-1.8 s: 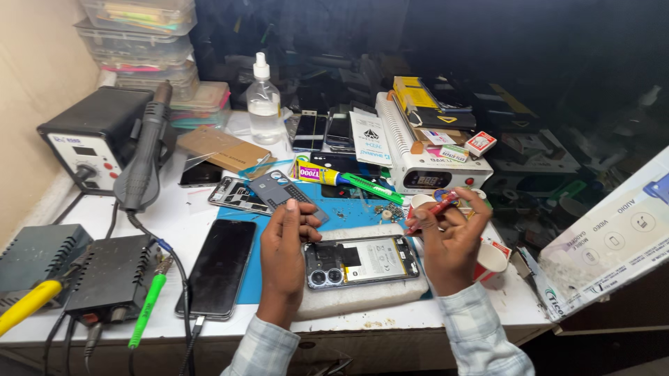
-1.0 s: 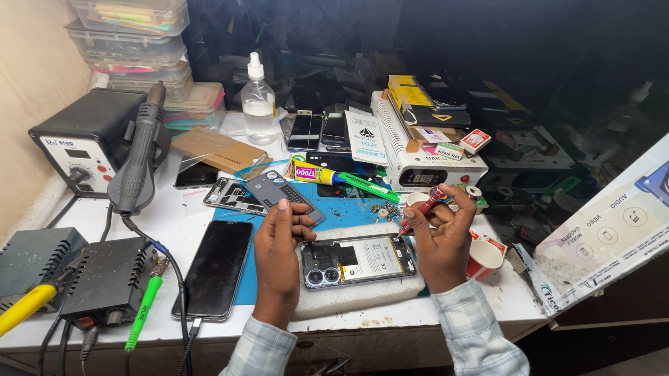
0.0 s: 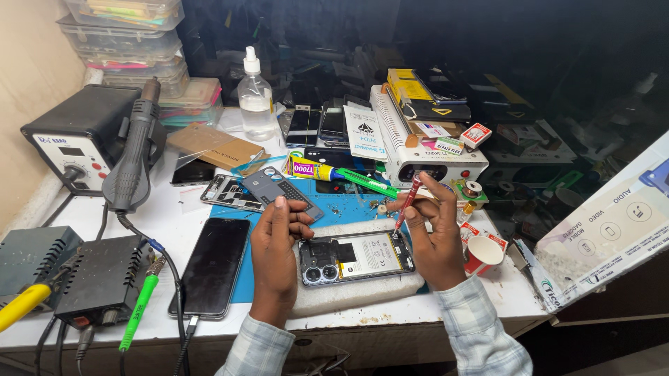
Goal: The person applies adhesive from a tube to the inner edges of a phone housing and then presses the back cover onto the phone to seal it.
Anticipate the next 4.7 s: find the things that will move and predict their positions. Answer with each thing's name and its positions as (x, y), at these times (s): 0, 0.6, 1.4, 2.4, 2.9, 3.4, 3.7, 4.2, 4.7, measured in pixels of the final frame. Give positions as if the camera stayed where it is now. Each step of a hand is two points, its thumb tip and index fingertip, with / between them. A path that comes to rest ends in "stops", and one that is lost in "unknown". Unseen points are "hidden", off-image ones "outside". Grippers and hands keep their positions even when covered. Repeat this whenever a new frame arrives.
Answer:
red precision screwdriver: (409, 201) (409, 207) (408, 206) (413, 209) (419, 208) (394, 171) (351, 190) (355, 197) (352, 203)
left hand: (278, 201)/(306, 209) (278, 201)/(306, 210) (348, 232)/(335, 216) (369, 285)/(328, 224) (364, 284)/(329, 228) (365, 287)/(330, 229) (365, 291)/(332, 231) (366, 296)/(332, 239) (366, 295)/(331, 240)
right hand: (405, 211)/(420, 180) (408, 213)/(426, 184) (406, 216)/(420, 189) (400, 218)/(429, 190) (401, 216)/(435, 192) (393, 175)/(388, 154) (343, 200)/(348, 190) (347, 211)/(349, 205) (344, 217)/(354, 201)

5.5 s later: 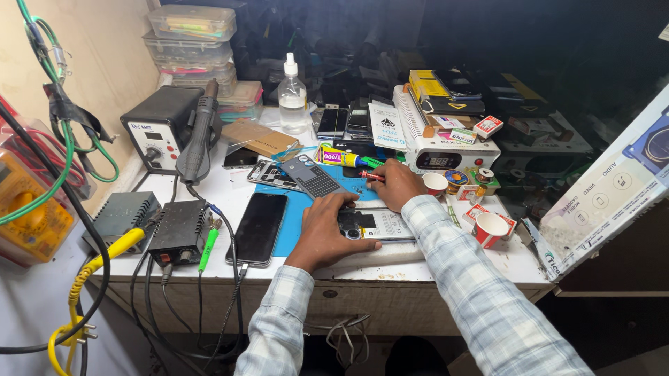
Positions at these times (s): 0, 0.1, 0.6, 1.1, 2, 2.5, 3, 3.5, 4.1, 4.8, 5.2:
red precision screwdriver: (373, 176) (373, 179) (373, 178) (371, 168) (349, 207) (430, 183) (433, 213) (427, 215) (424, 221) (477, 170) (456, 193)
left hand: (377, 250)/(354, 202) (378, 249)/(355, 201) (377, 250)/(356, 199) (368, 230)/(346, 185) (331, 216)/(337, 186) (333, 212)/(343, 189) (335, 213)/(344, 191) (333, 213)/(344, 190) (338, 215)/(344, 191) (341, 212)/(344, 191) (343, 211)/(345, 191)
right hand: (369, 186)/(377, 175) (367, 188)/(376, 178) (368, 187)/(377, 178) (369, 176)/(379, 174) (352, 219)/(349, 213) (422, 193)/(424, 188) (431, 221)/(428, 218) (436, 223)/(422, 216) (434, 224)/(422, 217) (466, 177)/(456, 170) (444, 193)/(479, 178)

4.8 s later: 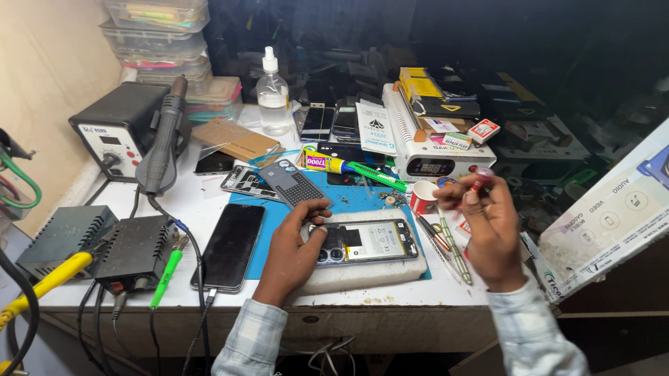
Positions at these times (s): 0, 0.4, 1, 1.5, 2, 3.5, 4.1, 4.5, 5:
red precision screwdriver: (476, 186) (452, 211) (443, 212) (442, 213) (429, 208) (432, 209) (426, 211) stops
right hand: (463, 194)/(451, 184) (438, 211)/(478, 194) (430, 214)/(468, 194) (427, 214)/(465, 193) (428, 214)/(444, 185) (422, 212)/(450, 190) (413, 216)/(440, 191) (415, 218)/(449, 189) (414, 214)/(441, 190)

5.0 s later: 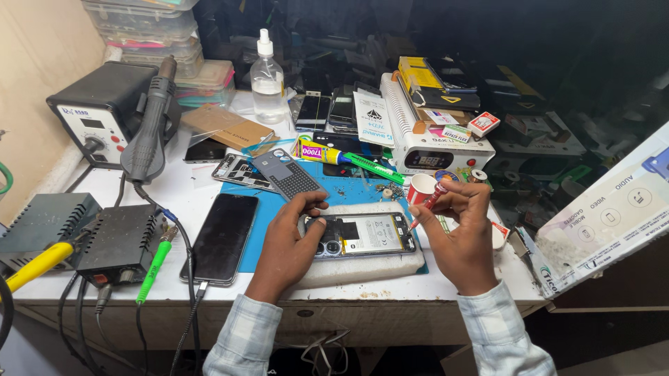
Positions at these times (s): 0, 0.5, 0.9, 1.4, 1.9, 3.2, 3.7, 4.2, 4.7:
red precision screwdriver: (429, 205) (365, 163) (353, 177) (353, 175) (350, 176) (347, 169) (356, 157) (343, 199) (322, 217)
left hand: (322, 222)/(324, 197) (321, 222)/(323, 197) (320, 221)/(321, 196) (320, 221)/(320, 195) (319, 221)/(321, 197) (318, 219)/(321, 199) (312, 221)/(319, 198) (306, 226)/(319, 197) (301, 225)/(316, 197)
right hand: (416, 209)/(444, 184) (359, 165)/(358, 154) (364, 184)/(345, 180) (366, 183)/(349, 182) (365, 185)/(344, 181) (340, 186)/(346, 178) (351, 163)/(359, 161) (342, 211)/(343, 204) (322, 237)/(316, 226)

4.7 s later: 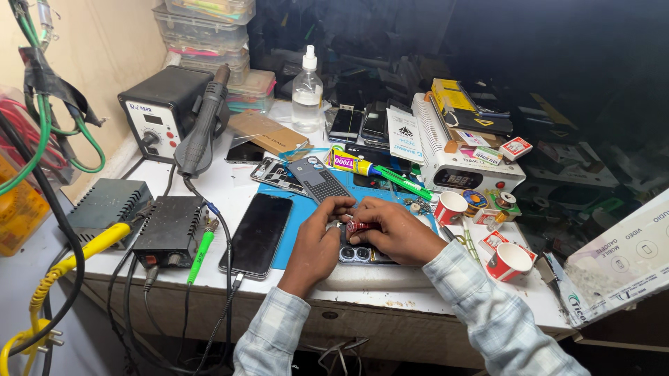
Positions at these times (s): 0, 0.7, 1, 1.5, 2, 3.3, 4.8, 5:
red precision screwdriver: (355, 223) (354, 221) (392, 191) (379, 209) (376, 211) (355, 205) stops
right hand: (354, 242)/(349, 231) (361, 238)/(354, 234) (389, 188)/(395, 169) (371, 209)/(399, 189) (368, 211)/(394, 189) (356, 206)/(362, 181) (341, 221)/(361, 193) (350, 219)/(363, 193)

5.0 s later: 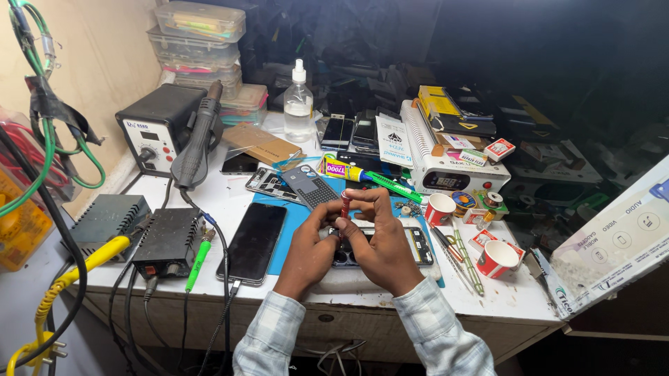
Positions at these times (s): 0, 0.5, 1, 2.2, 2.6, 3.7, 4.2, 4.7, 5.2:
red precision screwdriver: (345, 210) (343, 211) (393, 170) (402, 199) (387, 208) (400, 201) stops
yellow T7000 adhesive tube: (342, 170) (342, 170) (342, 170) (342, 170) (342, 170) (386, 157) (373, 167) (367, 176) (356, 174)
left hand: (338, 236)/(346, 206) (337, 236)/(345, 210) (336, 238)/(345, 209) (337, 235)/(346, 208) (336, 237)/(346, 209) (329, 158)/(324, 155) (347, 164)/(354, 167) (349, 169)/(349, 171) (333, 165)/(341, 169)
right hand: (340, 222)/(351, 196) (340, 220)/(348, 196) (397, 187)/(402, 149) (407, 200)/(404, 189) (400, 212)/(387, 198) (403, 157)/(412, 141) (395, 165)/(397, 153) (396, 161)/(390, 186) (388, 171)/(387, 170)

